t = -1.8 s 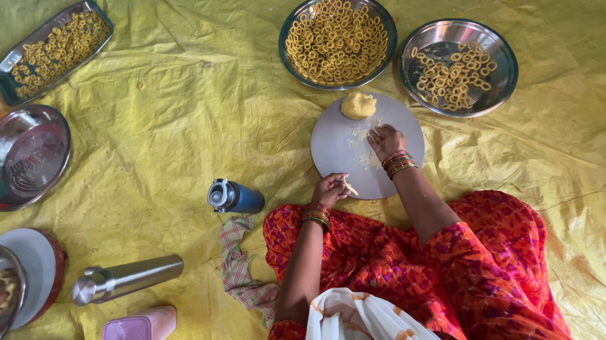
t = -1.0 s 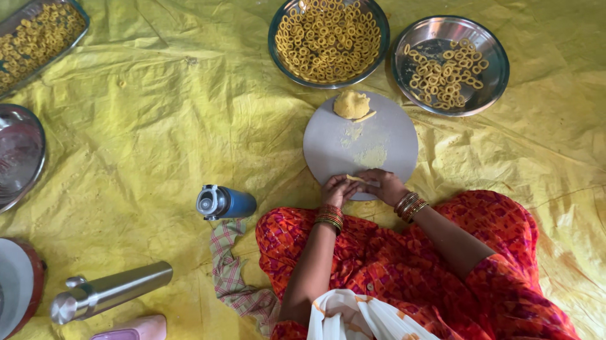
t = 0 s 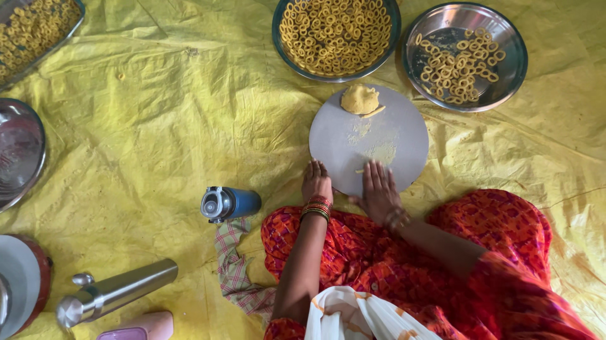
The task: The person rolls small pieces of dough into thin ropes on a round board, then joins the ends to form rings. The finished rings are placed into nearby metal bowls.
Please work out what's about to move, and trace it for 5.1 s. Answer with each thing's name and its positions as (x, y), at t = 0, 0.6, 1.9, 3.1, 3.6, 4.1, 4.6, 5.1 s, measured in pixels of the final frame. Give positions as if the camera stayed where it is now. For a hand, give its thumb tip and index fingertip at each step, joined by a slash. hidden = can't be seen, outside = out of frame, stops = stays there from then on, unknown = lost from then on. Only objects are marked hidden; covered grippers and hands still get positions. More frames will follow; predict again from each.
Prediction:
long thin dough rope: (361, 171) (358, 168) hidden hidden (368, 136) (373, 135) (375, 170) (374, 168)
left hand: (326, 178)/(318, 156) (342, 195)/(317, 161) (338, 192)/(316, 160) (339, 190)/(316, 157) (339, 191)/(317, 157) (341, 191)/(318, 157) (339, 189)/(317, 157) (334, 187)/(317, 156)
right hand: (348, 195)/(368, 162) (348, 194)/(368, 159) (338, 161)/(360, 131) (344, 170)/(365, 141) (356, 143)/(381, 116) (363, 139)/(390, 114) (350, 197)/(354, 163) (334, 190)/(346, 157)

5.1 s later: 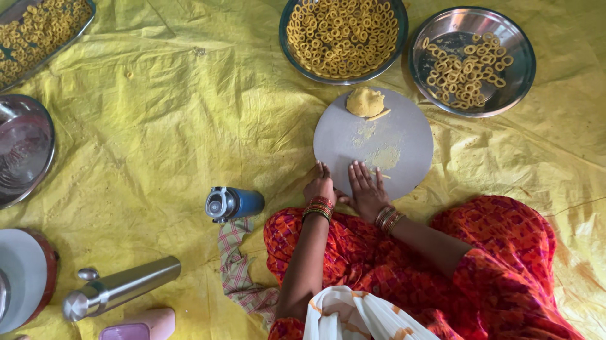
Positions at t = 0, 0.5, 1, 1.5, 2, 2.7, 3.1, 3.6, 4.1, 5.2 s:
long thin dough rope: (379, 174) (377, 173) (370, 160) (364, 148) (371, 144) (366, 159) (373, 139) (403, 146) (396, 147) (364, 135)
right hand: (338, 195)/(350, 162) (341, 200)/(351, 165) (347, 179)/(365, 148) (351, 162)/(374, 135) (361, 151)/(386, 126) (357, 187)/(377, 157) (361, 141)/(387, 115) (348, 142)/(374, 120) (342, 149)/(364, 125) (352, 149)/(375, 124)

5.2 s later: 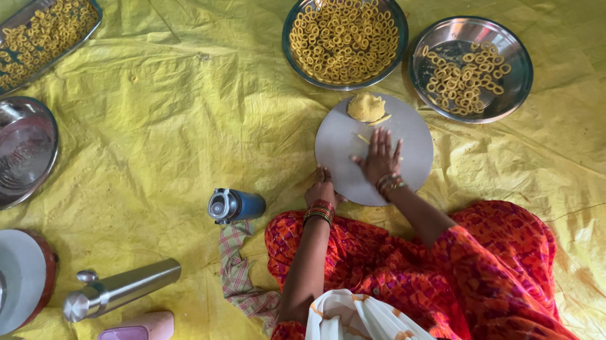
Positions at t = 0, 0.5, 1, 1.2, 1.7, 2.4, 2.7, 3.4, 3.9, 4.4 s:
long thin dough rope: (365, 140) (385, 173) (389, 164) (386, 167) (380, 169) (369, 177) (358, 150) (360, 149) (368, 146) (377, 146)
right hand: (353, 154)/(376, 129) (335, 174)/(347, 145) (338, 161)/(352, 135) (337, 173)/(345, 145) (335, 177)/(338, 151) (339, 193)/(349, 163) (351, 154)/(370, 129) (354, 167)/(374, 141) (365, 159)/(388, 133) (377, 157)/(401, 133)

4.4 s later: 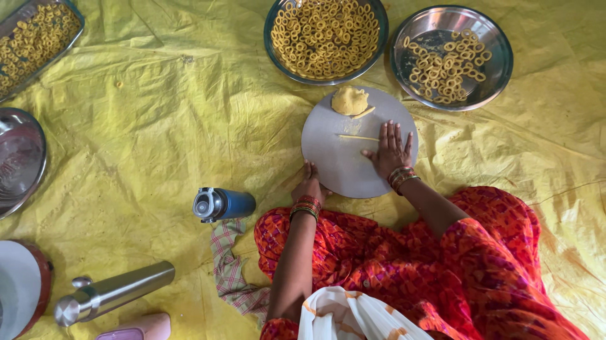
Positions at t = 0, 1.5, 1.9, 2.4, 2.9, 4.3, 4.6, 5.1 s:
long thin dough rope: (362, 138) (369, 167) (363, 149) (361, 147) (358, 149) (359, 165) (363, 155) (366, 171)
left hand: (330, 192)/(310, 159) (311, 187)/(314, 164) (310, 186)/(311, 163) (312, 190)/(310, 161) (312, 190)/(310, 164) (311, 188)/(309, 160) (309, 188)/(311, 162) (316, 166)/(314, 155)
right hand: (362, 149)/(385, 123) (378, 210)/(391, 178) (363, 164)/(387, 137) (360, 158)/(384, 132) (357, 162)/(381, 133) (365, 193)/(383, 165) (365, 185)/(386, 156) (414, 178)/(423, 160)

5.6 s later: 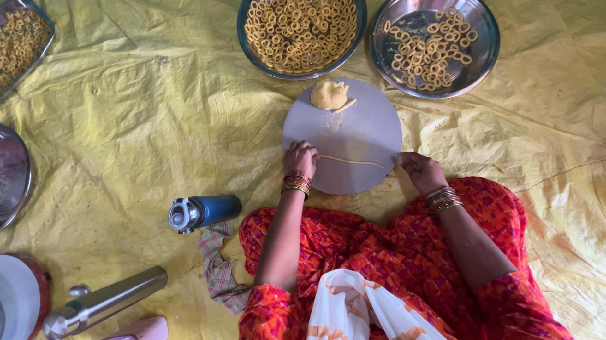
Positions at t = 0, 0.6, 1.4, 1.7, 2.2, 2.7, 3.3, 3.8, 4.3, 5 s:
long thin dough rope: (351, 161) (341, 176) (329, 179) (334, 176) (342, 171) (351, 166) (345, 158) (342, 170) (340, 159) (340, 159)
left hand: (316, 156)/(316, 156) (327, 177)/(327, 169) (321, 169)/(322, 165) (327, 172)/(326, 168) (330, 179)/(332, 172) (330, 176)/(328, 172) (331, 176)/(327, 159) (329, 177)/(329, 166) (321, 168)/(321, 163) (319, 168)/(320, 164)
right hand: (406, 166)/(402, 157) (343, 183)/(340, 164) (336, 180)/(337, 177) (336, 181)/(335, 177) (338, 181)/(335, 179) (360, 165)/(352, 145) (343, 173)/(336, 174) (357, 156)/(351, 150) (336, 189)/(335, 178) (341, 179)/(338, 174)

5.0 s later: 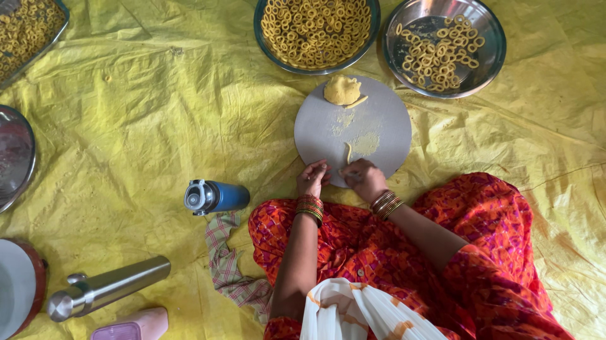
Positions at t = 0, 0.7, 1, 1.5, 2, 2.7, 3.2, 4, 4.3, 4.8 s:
long thin dough rope: (349, 152) (349, 152) (346, 157) (328, 159) (341, 165) (343, 169) (338, 174) (355, 165) (363, 161) (359, 155)
left hand: (323, 165)/(324, 162) (326, 164)/(326, 160) (325, 164)/(325, 160) (313, 164)/(313, 156) (325, 167)/(327, 163) (333, 165)/(332, 160) (335, 167)/(335, 162) (342, 171)/(341, 169) (340, 170)/(341, 167) (341, 168)/(343, 158)
right hand: (347, 176)/(343, 172) (404, 100)/(405, 97) (349, 147)/(351, 141) (331, 160)/(325, 148) (355, 178)/(352, 162) (351, 174)/(348, 167) (346, 177)/(343, 175) (351, 174)/(349, 167) (368, 164)/(361, 153) (357, 172)/(348, 165)

